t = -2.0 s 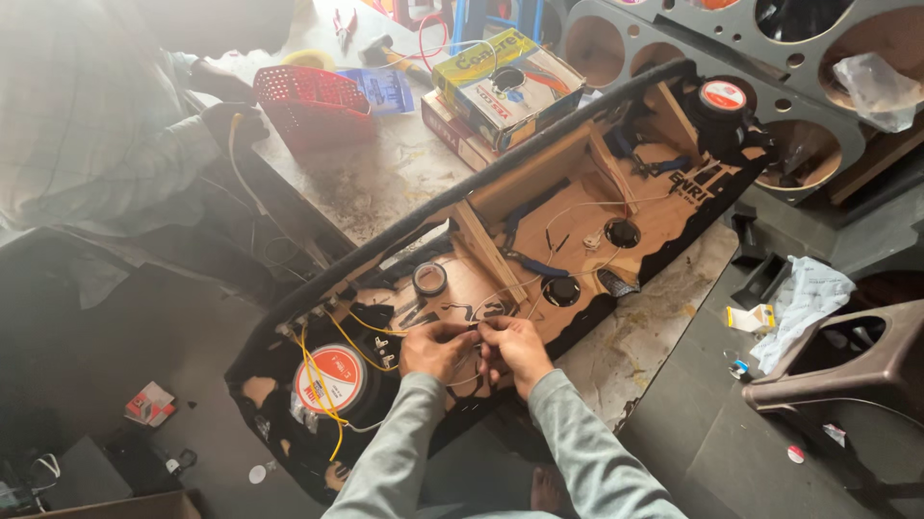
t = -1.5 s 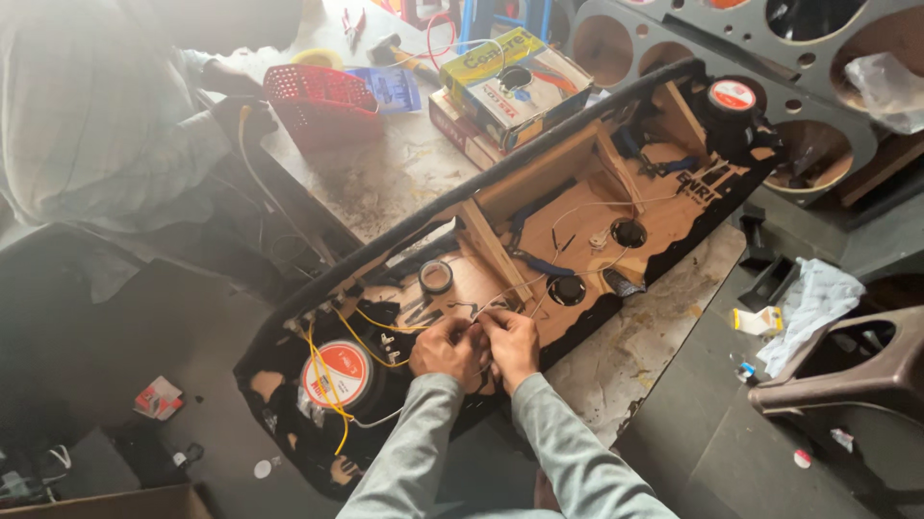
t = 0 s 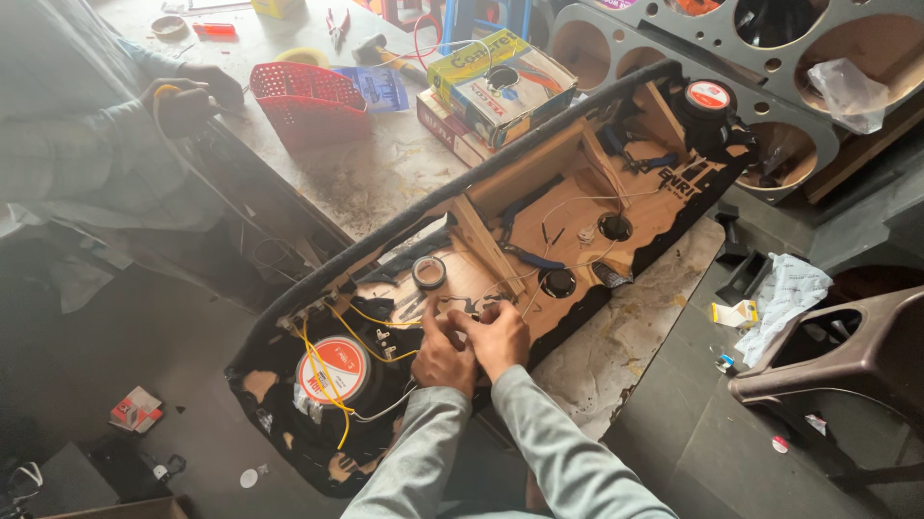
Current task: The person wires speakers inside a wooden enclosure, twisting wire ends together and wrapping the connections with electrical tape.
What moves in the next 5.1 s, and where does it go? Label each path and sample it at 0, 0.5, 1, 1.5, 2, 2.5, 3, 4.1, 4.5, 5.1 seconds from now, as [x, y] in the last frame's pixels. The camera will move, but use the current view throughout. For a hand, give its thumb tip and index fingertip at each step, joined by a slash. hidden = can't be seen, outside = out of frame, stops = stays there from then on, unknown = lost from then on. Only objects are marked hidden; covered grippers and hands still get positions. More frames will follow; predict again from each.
black electrical tape roll: [429, 272] [429, 272] [429, 272] [429, 272] [429, 272] [429, 272] [429, 272] [429, 272] [434, 266] [510, 329]
left hand: [473, 333]/[433, 297] [474, 328]/[463, 313] [483, 329]/[470, 322] [468, 319]/[466, 314] [463, 330]/[449, 308] [472, 324]/[444, 302] [468, 328]/[466, 315] [443, 309]/[442, 295] [420, 280]/[428, 261] [507, 362]/[504, 350]
right hand: [458, 316]/[484, 321] [481, 317]/[484, 320] [487, 317]/[484, 317] [487, 319]/[486, 305] [467, 327]/[473, 318] [474, 313]/[479, 313] [472, 315]/[476, 313] [519, 327]/[511, 319] [593, 358]/[584, 349] [542, 350]/[539, 304]

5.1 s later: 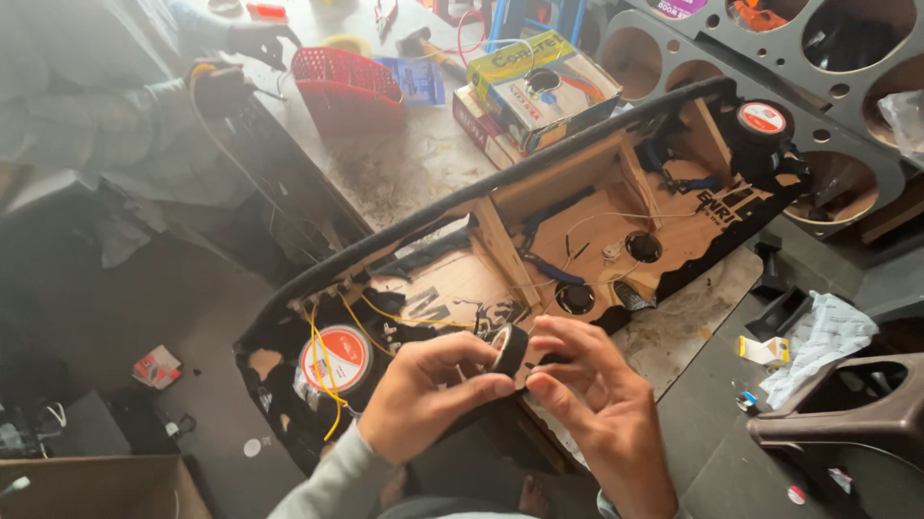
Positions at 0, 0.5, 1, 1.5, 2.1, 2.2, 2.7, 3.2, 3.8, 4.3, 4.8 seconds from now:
black electrical tape roll: [508, 350] [491, 393] [474, 395] [492, 313] [480, 273] [468, 280] [452, 272] [439, 266] [441, 278] stops
strip of black electrical tape: hidden hidden [518, 445] [507, 362] [491, 286] [486, 299] [540, 321] [596, 344] [510, 358] [499, 373] [504, 391]
left hand: [500, 386]/[499, 371] [496, 423]/[485, 402] [468, 435]/[475, 398] [494, 362]/[459, 335] [467, 300]/[451, 278] [469, 333]/[460, 297] [497, 441]/[482, 426] [455, 274]/[441, 276] [504, 370]/[502, 341] [489, 371]/[488, 366] [507, 396]/[503, 390]
right hand: [538, 379]/[541, 329] [519, 402]/[518, 389] [537, 453]/[536, 462] [538, 361]/[522, 350] [496, 299]/[483, 294] [499, 320]/[489, 312] [549, 426]/[534, 398] [604, 357]/[587, 296] [513, 376]/[510, 298] [511, 395]/[513, 307] [507, 404]/[497, 381]

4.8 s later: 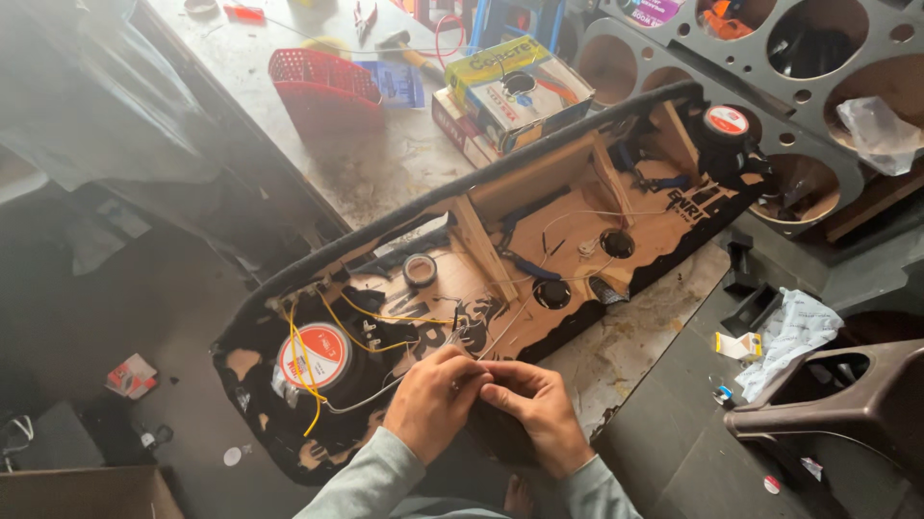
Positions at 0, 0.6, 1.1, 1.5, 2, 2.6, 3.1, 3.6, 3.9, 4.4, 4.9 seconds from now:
bunch of white and yellow speaker wires: [455, 324] [477, 317] [449, 316] [451, 319] [469, 322] [463, 323] [469, 319] [463, 322] [465, 318] [472, 318] [464, 322]
strip of black electrical tape: [484, 375] [505, 300] [486, 280] [485, 281] [480, 343] [481, 344] [477, 334] stops
left hand: [485, 379]/[482, 374] [465, 309]/[477, 297] [454, 329]/[454, 323] [461, 331]/[457, 326] [457, 328]/[450, 323] [454, 329]/[453, 323] [457, 329]/[459, 321] [455, 328]/[456, 323] [458, 325]/[453, 311] [469, 335]/[459, 323] [461, 327]/[461, 321]
right hand: [486, 388]/[477, 368] [497, 310]/[509, 300] [473, 291]/[482, 282] [471, 293]/[480, 285] [474, 349]/[486, 343] [465, 341]/[472, 343] [466, 333]/[475, 339] [462, 333]/[471, 333] [462, 335]/[471, 333] [474, 339]/[470, 332] [492, 328]/[502, 296]

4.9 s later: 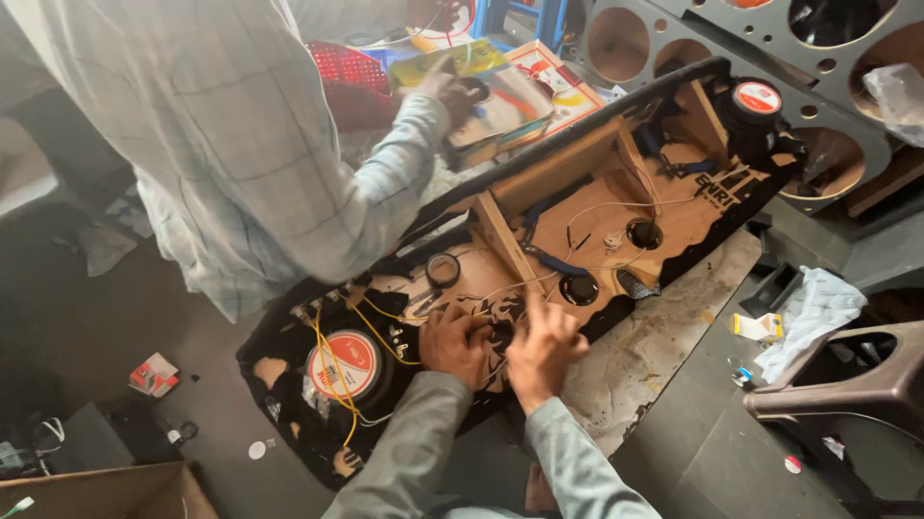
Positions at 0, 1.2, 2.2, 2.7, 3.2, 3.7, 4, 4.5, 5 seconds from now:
bunch of white and yellow speaker wires: [495, 330] [476, 331] [483, 334] [490, 332] [479, 321] [490, 330] [493, 325] [488, 332] [481, 329]
strip of black electrical tape: [501, 333] [477, 322] hidden hidden hidden hidden hidden hidden hidden
left hand: [488, 330]/[486, 324] [475, 334]/[466, 316] [481, 335]/[473, 328] [485, 329]/[476, 324] [473, 316]/[475, 318] [487, 336]/[479, 326] [490, 335]/[485, 326] [478, 329]/[475, 323] [477, 336]/[472, 323]
right hand: [519, 329]/[528, 295] [489, 335]/[484, 328] [488, 332]/[482, 326] [489, 337]/[486, 331] [489, 327]/[485, 328] [498, 328]/[493, 337] [502, 327]/[494, 329] [494, 339]/[487, 332] [489, 334]/[482, 331]

